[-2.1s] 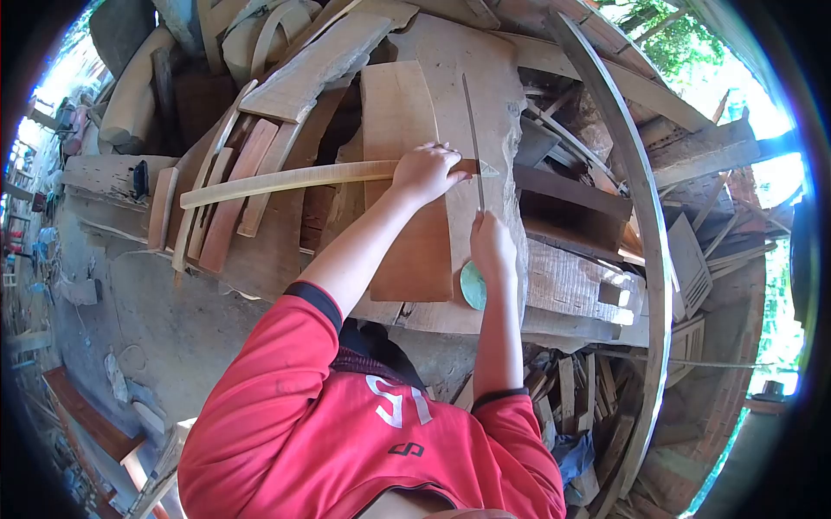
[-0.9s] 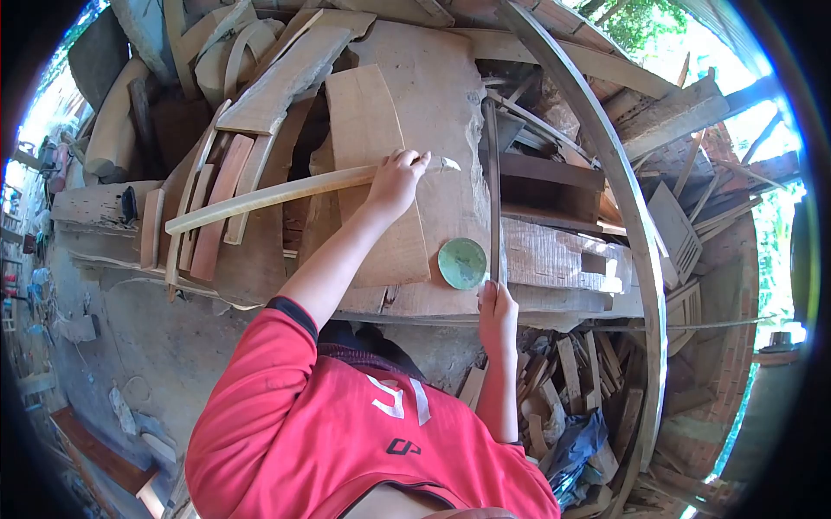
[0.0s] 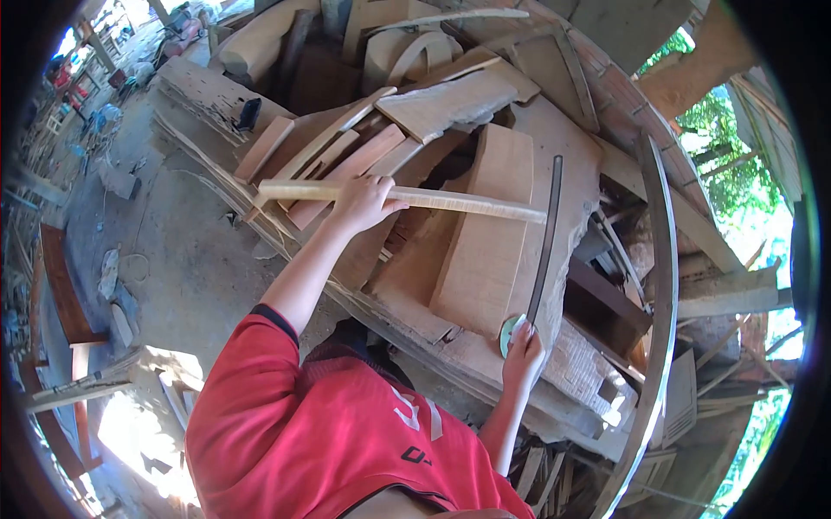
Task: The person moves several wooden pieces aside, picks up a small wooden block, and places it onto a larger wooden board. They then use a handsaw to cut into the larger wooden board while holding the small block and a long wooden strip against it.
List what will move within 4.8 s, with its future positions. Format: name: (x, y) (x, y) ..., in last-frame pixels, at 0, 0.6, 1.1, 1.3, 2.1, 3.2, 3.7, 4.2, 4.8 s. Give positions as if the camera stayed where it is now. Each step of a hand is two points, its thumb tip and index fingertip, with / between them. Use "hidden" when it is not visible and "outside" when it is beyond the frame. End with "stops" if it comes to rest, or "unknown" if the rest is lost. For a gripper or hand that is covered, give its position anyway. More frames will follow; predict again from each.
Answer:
long curved pale wooden strip: (405, 196) (294, 161) (289, 158) (297, 160) (291, 149) stops
long metal file with white handle: (548, 244) (415, 167) (415, 171) (404, 177) (396, 193) stops
rough-edged wooden plank: (454, 103) (454, 103) (454, 103) (454, 103) (454, 103) (453, 102) (467, 99) (506, 117) (504, 229)
left hand: (403, 206)/(384, 188) (283, 162)/(267, 178) (288, 152)/(271, 160) (294, 154)/(278, 160) (286, 151)/(280, 151) (403, 96)/(397, 101) (432, 92)/(433, 94) (456, 144)/(461, 151) (457, 310)/(449, 268)
right hand: (526, 323)/(515, 334) (410, 243)/(404, 257) (383, 216)/(381, 224) (366, 222)/(363, 231) (363, 246)/(379, 257) (530, 329)/(530, 328) (483, 118)/(468, 135) (530, 151)/(519, 150) (526, 289)/(519, 289)

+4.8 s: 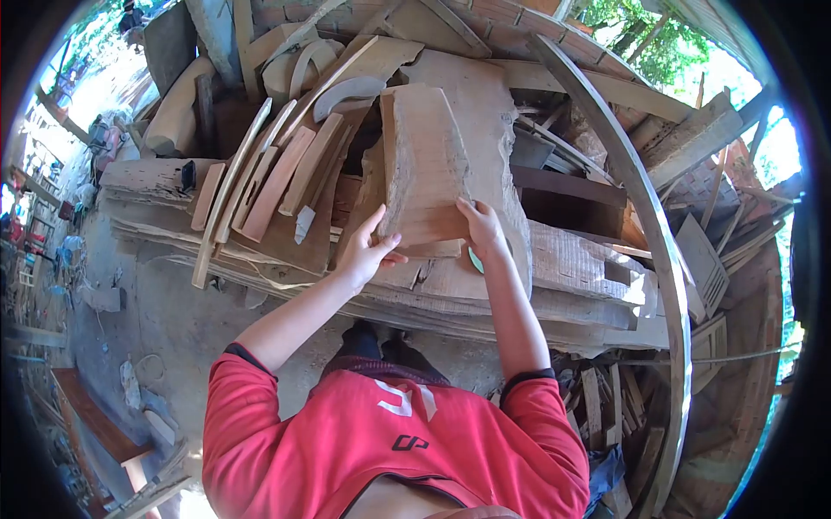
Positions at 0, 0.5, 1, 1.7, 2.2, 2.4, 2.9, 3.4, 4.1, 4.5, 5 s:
rough-edged wooden plank: (425, 162) (411, 165) (402, 166) (409, 161) (414, 169) stops
small reddish wooden block: (208, 196) (208, 196) (208, 196) (209, 193) (244, 174) (339, 193) (401, 240) (396, 207) (400, 93) (403, 136) (410, 232)
left hand: (399, 236)/(382, 209) (399, 257)/(380, 217) (253, 194)/(264, 191) (204, 212)/(190, 209) (224, 183)/(236, 195) (321, 205)/(322, 214) (414, 292)/(385, 243) (396, 271)/(385, 208) (396, 117)/(395, 96) (389, 178)/(394, 134) (403, 297)/(400, 239)
right hand: (459, 196)/(457, 201) (439, 206)/(472, 195) (422, 222)/(444, 185) (426, 228)/(451, 188) (440, 250)/(461, 219) (442, 276)/(449, 251) (403, 306)/(404, 255) (400, 264)/(398, 218) (398, 121)/(398, 105) (400, 180)/(404, 157) (415, 299)/(414, 251)

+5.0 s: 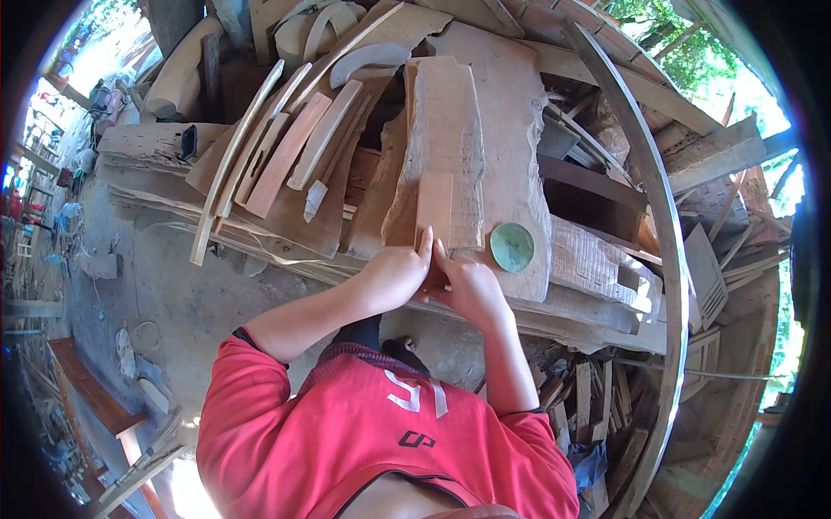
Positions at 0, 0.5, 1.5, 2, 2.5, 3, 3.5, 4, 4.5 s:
small reddish wooden block: (434, 221) (429, 84) (432, 189) (444, 156) (442, 53) (450, 128) (472, 214) (458, 72) (449, 67)
left hand: (423, 292)/(424, 229) (429, 147)/(423, 97) (421, 253)/(424, 200) (443, 226)/(439, 165) (445, 107)/(442, 65) (447, 200)/(447, 144) (463, 290)/(460, 224) (458, 130)/(451, 80) (449, 129)/(446, 80)
right hand: (436, 295)/(439, 244) (436, 136)/(435, 118) (437, 266)/(438, 213) (450, 226)/(449, 185) (451, 102)/(447, 81) (454, 198)/(455, 161) (475, 284)/(473, 242) (462, 127)/(459, 101) (455, 126)/(453, 97)

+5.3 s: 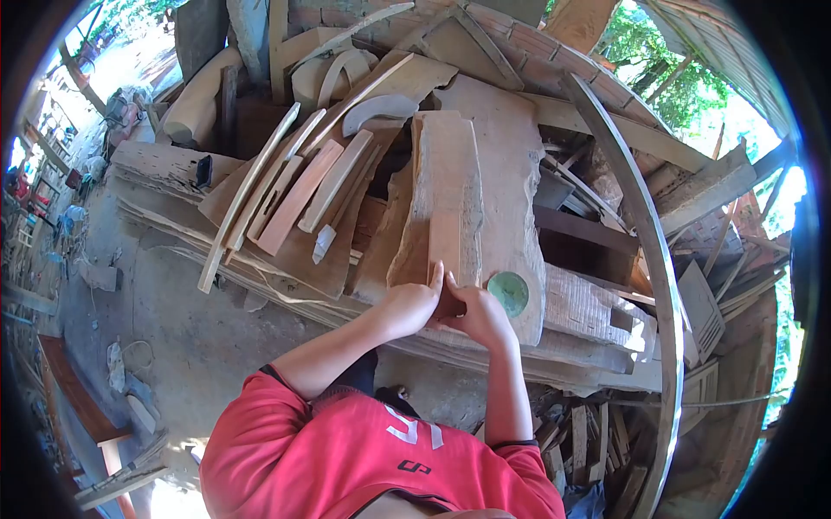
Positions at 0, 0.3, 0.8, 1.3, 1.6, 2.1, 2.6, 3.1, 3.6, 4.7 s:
small reddish wooden block: (445, 254) (441, 172) (440, 118) (433, 225) (430, 266) (431, 167) (428, 126) (418, 247) (421, 211) (430, 227)
left hand: (436, 322)/(435, 263) (435, 230)/(434, 176) (436, 165)/(431, 121) (423, 289)/(422, 231) (423, 325)/(417, 266) (424, 218)/(423, 168) (424, 174)/(420, 131) (411, 317)/(405, 255) (413, 275)/(411, 215) (421, 290)/(423, 230)
right hand: (447, 323)/(447, 275) (442, 227)/(440, 192) (442, 152)/(440, 140) (437, 285)/(435, 242) (434, 332)/(433, 284) (432, 213)/(435, 194) (428, 155)/(428, 152) (422, 313)/(422, 269) (423, 272)/(423, 229) (429, 287)/(433, 243)

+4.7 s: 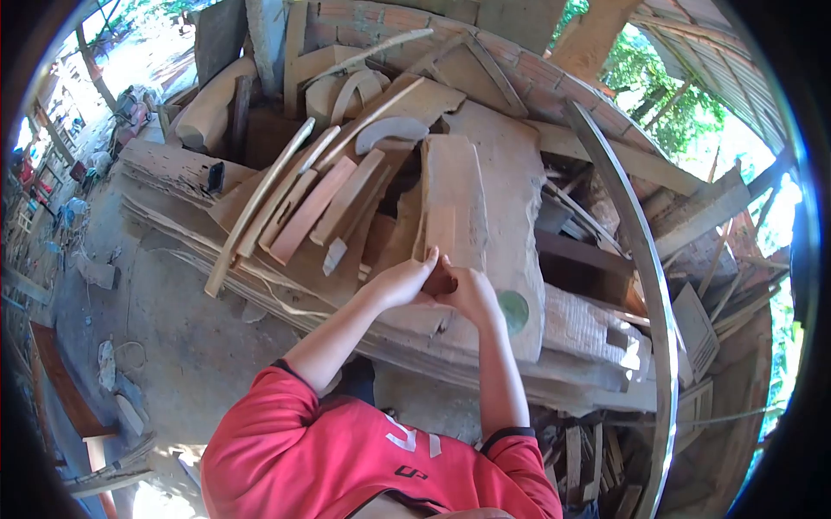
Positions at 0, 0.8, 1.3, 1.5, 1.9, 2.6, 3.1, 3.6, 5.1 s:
small reddish wooden block: (440, 244) (431, 223) (439, 138) (440, 156) (446, 263) (451, 188) (455, 148) (467, 259) (461, 221)
left hand: (429, 303)/(433, 247) (420, 279)/(426, 229) (435, 176)/(436, 144) (436, 197)/(437, 164) (436, 324)/(439, 271) (451, 233)/(453, 188) (452, 190)/(454, 149) (458, 321)/(464, 265) (460, 260)/(453, 246)
right hand: (437, 301)/(443, 259) (429, 280)/(433, 239) (437, 174)/(440, 154) (440, 197)/(443, 178) (445, 325)/(448, 284) (459, 233)/(459, 212) (460, 187)/(457, 165) (474, 313)/(475, 296) (463, 271)/(465, 254)

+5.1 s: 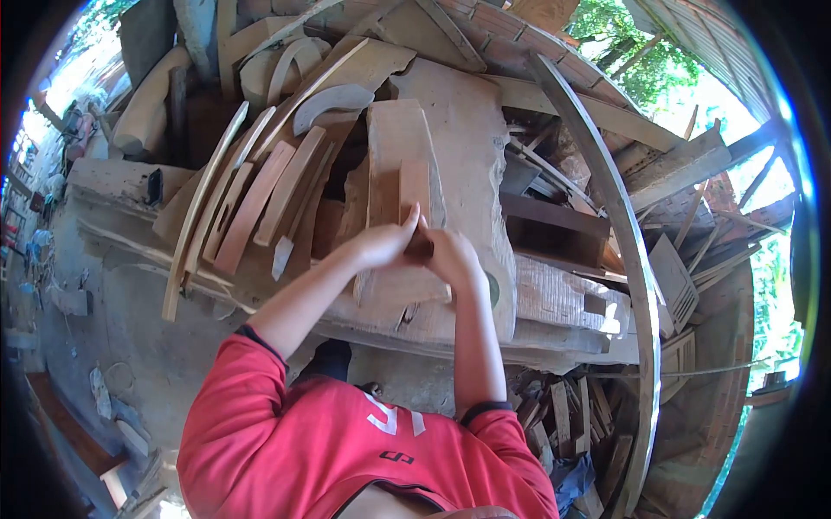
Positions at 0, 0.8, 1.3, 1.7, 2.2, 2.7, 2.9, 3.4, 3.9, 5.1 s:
small reddish wooden block: (415, 201) (405, 179) (400, 106) (388, 147) (380, 263) (376, 152) (380, 113) (375, 160) (370, 288) (162, 199)
left hand: (418, 244)/(409, 227) (408, 216)/(406, 222) (412, 129)/(419, 145) (392, 153)/(406, 181) (385, 327)/(376, 268) (377, 206)/(379, 154) (387, 155)/(385, 132) (377, 217)/(376, 163) (367, 356)/(366, 295) (159, 213)/(164, 211)
right hand: (421, 259)/(422, 239) (405, 225)/(408, 210) (402, 139)/(402, 128) (393, 183)/(394, 173) (395, 326)/(391, 306) (387, 198)/(386, 183) (387, 154)/(384, 141) (382, 215)/(378, 188) (377, 359)/(378, 315) (320, 270)/(320, 236)

